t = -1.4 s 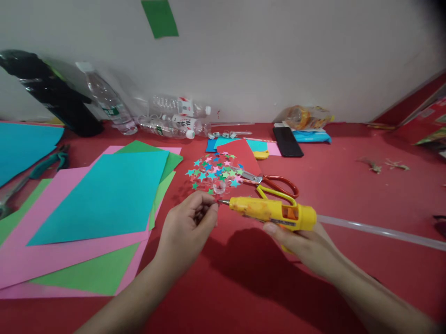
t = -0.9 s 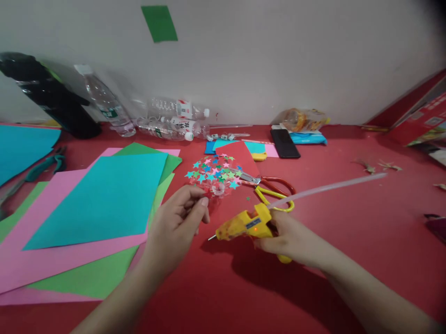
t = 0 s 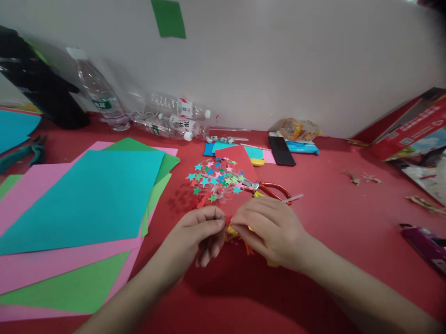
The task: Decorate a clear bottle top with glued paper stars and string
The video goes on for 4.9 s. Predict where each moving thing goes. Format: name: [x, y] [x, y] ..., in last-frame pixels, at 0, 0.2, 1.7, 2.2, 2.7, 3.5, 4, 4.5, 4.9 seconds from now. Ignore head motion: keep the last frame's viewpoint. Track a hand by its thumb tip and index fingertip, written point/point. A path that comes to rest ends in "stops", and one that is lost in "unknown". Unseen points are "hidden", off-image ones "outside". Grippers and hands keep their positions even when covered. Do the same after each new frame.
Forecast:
red paper star: [228, 221] [227, 217] [227, 201] [224, 201] [222, 205] [220, 201] [220, 202] [220, 201] [216, 202]
left hand: [227, 221]/[225, 230] [226, 214]/[224, 229] [222, 217]/[225, 204] [222, 211]/[222, 207] [218, 208]/[222, 208] [216, 202]/[213, 204] [217, 204]/[217, 205] [216, 203]/[215, 206] [214, 200]/[212, 206]
right hand: [237, 224]/[234, 228] [238, 219]/[236, 224] [232, 202]/[231, 210] [229, 203]/[228, 206] stops

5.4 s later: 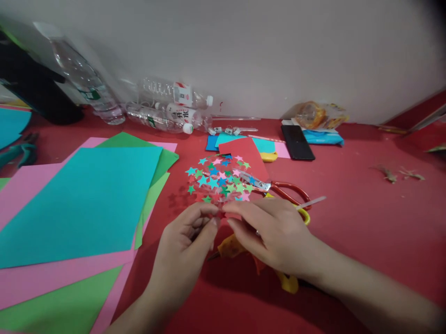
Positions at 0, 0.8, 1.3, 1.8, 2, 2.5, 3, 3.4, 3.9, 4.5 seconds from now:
red paper star: [222, 214] [221, 211] [228, 207] hidden hidden hidden hidden hidden hidden hidden
left hand: [220, 218]/[222, 215] [211, 219]/[219, 213] [214, 223]/[218, 207] [203, 216]/[210, 201] [208, 208]/[201, 175] [217, 202]/[205, 168] [217, 195]/[225, 178] [223, 195]/[234, 179] [222, 201]/[233, 181] [221, 200]/[231, 180]
right hand: [233, 220]/[226, 215] [234, 216]/[228, 214] [242, 210]/[233, 206] [269, 174]/[258, 172] [267, 177]/[249, 161] [265, 191]/[247, 177] [254, 185]/[242, 190] [247, 191]/[237, 191] [248, 196]/[235, 193] [245, 197]/[234, 194]

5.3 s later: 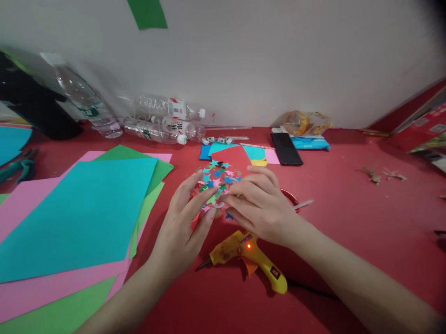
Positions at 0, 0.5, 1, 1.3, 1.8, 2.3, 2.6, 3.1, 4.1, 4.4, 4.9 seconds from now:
right hand: [230, 204]/[226, 203] [233, 206]/[231, 215] [240, 206]/[236, 205] [238, 208]/[232, 208] [244, 207]/[233, 210] [247, 210]/[234, 213] [247, 209]/[232, 211] [246, 207]/[232, 210] [234, 211]/[228, 213] [242, 208]/[233, 208] [239, 203]/[233, 202]

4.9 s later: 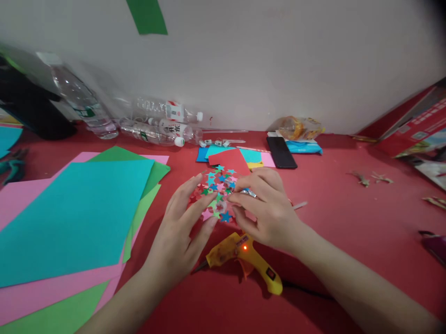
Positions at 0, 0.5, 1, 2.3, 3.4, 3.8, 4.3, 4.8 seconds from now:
clear bottle top decorated with paper stars: [219, 194] [219, 194] [219, 195] [221, 193] [230, 192] [236, 196] stops
left hand: [210, 216]/[219, 194] [210, 215]/[219, 195] [210, 215]/[219, 194] [208, 214]/[220, 195] [198, 217]/[206, 198] [229, 218]/[232, 191] [219, 200]/[216, 178] unknown
right hand: [236, 205]/[230, 204] [232, 209]/[227, 208] [228, 211]/[226, 207] [239, 203]/[232, 204] [253, 201]/[250, 202] [246, 210]/[246, 207] [245, 208]/[245, 200] [246, 182]/[237, 178]

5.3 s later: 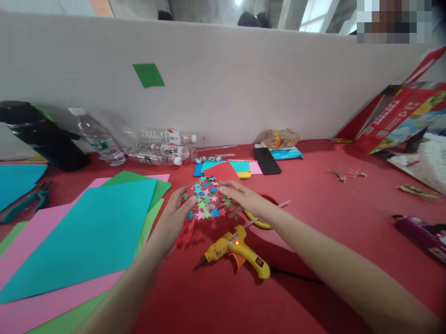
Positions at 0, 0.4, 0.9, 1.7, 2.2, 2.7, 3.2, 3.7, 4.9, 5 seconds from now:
yellow hot glue gun: [236, 244] [236, 244] [236, 244] [236, 244] [236, 244] [236, 244] [236, 244] [235, 244] [256, 225] [255, 227]
green paper star: hidden [236, 217] [236, 219] [235, 222] [224, 241] [228, 242] [220, 236] [202, 221] stops
left hand: [195, 195]/[192, 187] [190, 194]/[186, 187] [176, 202]/[178, 196] [218, 235]/[221, 236] [220, 243]/[220, 247] [228, 245]/[225, 247] [218, 237]/[217, 243] [200, 223]/[198, 228] stops
right hand: [221, 187]/[218, 187] [243, 207]/[242, 208] [239, 218]/[240, 220] [235, 222]/[236, 226] [226, 245]/[227, 247] [228, 239]/[233, 243] [232, 230]/[239, 236] [251, 261]/[254, 257] [245, 240]/[241, 243] [244, 243]/[242, 246]

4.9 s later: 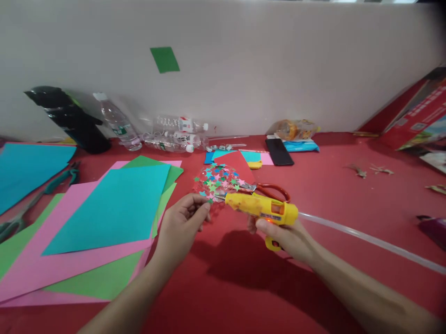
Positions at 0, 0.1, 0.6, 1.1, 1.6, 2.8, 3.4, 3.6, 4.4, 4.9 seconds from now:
yellow hot glue gun: [265, 209] [264, 211] [262, 212] [262, 211] [263, 212] [263, 213] [262, 213] [261, 215] [246, 223] [237, 218]
green paper star: [211, 201] [212, 202] [213, 204] [213, 204] [212, 204] [213, 204] [213, 204] [213, 203] [213, 203] [215, 210]
left hand: [212, 203]/[210, 207] [213, 204]/[211, 208] [212, 207]/[211, 211] [213, 206]/[211, 210] [211, 206]/[211, 211] [211, 206]/[211, 210] [211, 206]/[211, 210] [210, 209]/[213, 210] [211, 205]/[211, 209] [214, 212]/[214, 215]
right hand: [253, 221]/[248, 225] [252, 223]/[250, 228] [250, 224]/[253, 232] [250, 223]/[251, 231] [249, 223]/[250, 229] [248, 223]/[242, 223] [247, 225]/[242, 225] [247, 226]/[246, 229] [249, 233]/[264, 239] [234, 207]/[235, 212]

